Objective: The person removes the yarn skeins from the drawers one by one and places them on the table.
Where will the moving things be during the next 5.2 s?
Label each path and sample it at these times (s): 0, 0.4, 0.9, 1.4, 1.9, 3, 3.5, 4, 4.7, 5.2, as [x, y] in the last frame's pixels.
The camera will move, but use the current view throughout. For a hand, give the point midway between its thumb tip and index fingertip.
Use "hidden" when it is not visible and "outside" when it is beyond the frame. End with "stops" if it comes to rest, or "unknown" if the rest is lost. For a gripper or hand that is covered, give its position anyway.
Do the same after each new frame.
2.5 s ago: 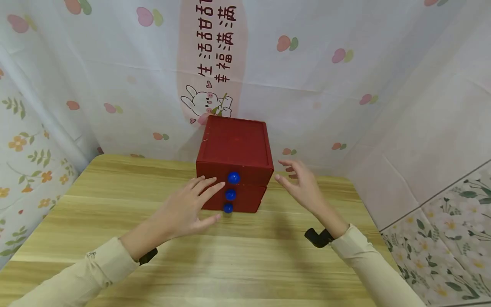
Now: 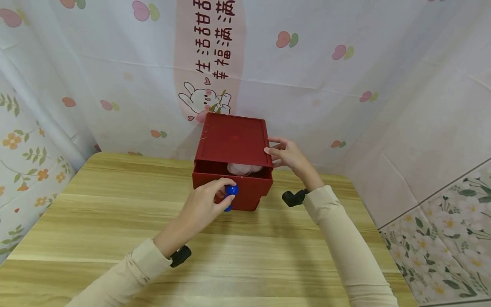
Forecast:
top red drawer with blue knob: [232, 181] [232, 184] [233, 187] [232, 189] [232, 192] [231, 199] [230, 203] stops
left hand: [237, 192] [237, 197] [238, 203] [237, 211] [237, 218] [235, 234] [234, 243] [234, 244] [229, 203] [245, 168]

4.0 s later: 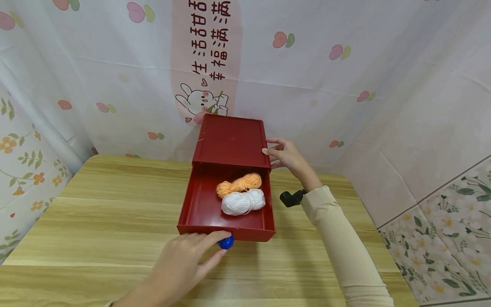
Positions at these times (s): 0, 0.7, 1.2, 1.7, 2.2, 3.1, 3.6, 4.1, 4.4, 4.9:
white yarn skein: [243, 201] [243, 201] [243, 201] [243, 201] [243, 203] [242, 201] [240, 189] [215, 176] [184, 172] [154, 192]
left hand: [231, 247] [226, 205] [242, 170] [254, 188] [251, 201] [249, 199] [246, 186] [216, 172] [183, 170] [154, 189]

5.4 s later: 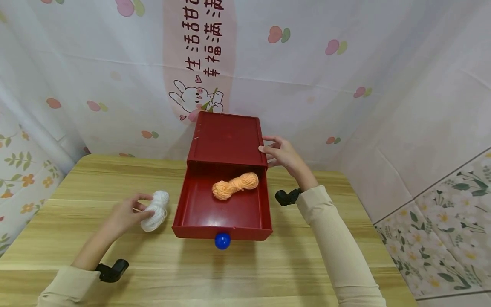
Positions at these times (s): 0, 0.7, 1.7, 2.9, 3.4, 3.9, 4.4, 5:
white yarn skein: [155, 211] [159, 218] stops
left hand: [154, 208] [156, 216] [154, 196] [234, 158] [245, 180] [241, 183] [239, 191] [238, 196]

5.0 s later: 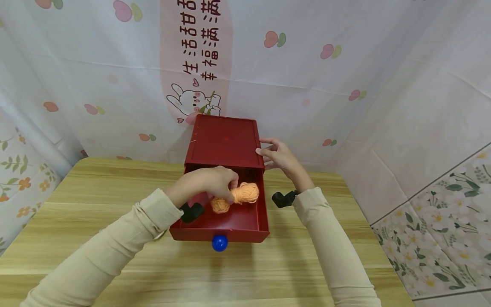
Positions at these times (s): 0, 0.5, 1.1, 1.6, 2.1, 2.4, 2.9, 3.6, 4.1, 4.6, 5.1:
orange yarn skein: [234, 196] [225, 182] [155, 174] [133, 193] [136, 212] [138, 217] stops
left hand: [235, 198] [224, 185] [157, 179] [134, 198] [137, 215] [139, 219] [142, 222] [141, 215] [159, 232] [211, 248] [225, 248]

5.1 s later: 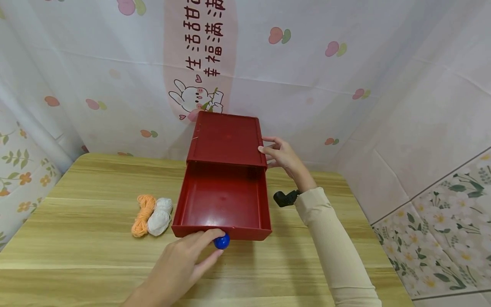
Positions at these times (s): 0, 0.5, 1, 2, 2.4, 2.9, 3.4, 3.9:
top red drawer with blue knob: [223, 204] [223, 200] [226, 192] [226, 176] stops
left hand: [227, 246] [228, 236] [230, 219] [230, 183] [230, 179] [224, 182] [226, 196] [227, 195]

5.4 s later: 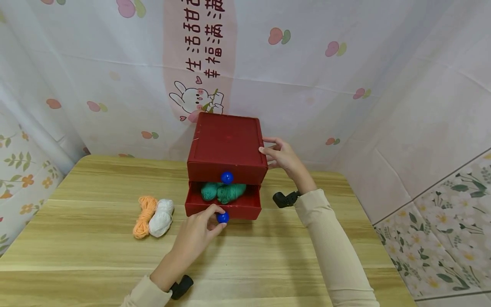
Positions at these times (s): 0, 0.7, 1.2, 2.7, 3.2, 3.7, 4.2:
middle red drawer with blue knob: [223, 204] [223, 212] [223, 215] [223, 221] stops
left hand: [227, 221] [227, 239] [227, 246] [226, 250] [239, 206] [245, 201] [244, 213]

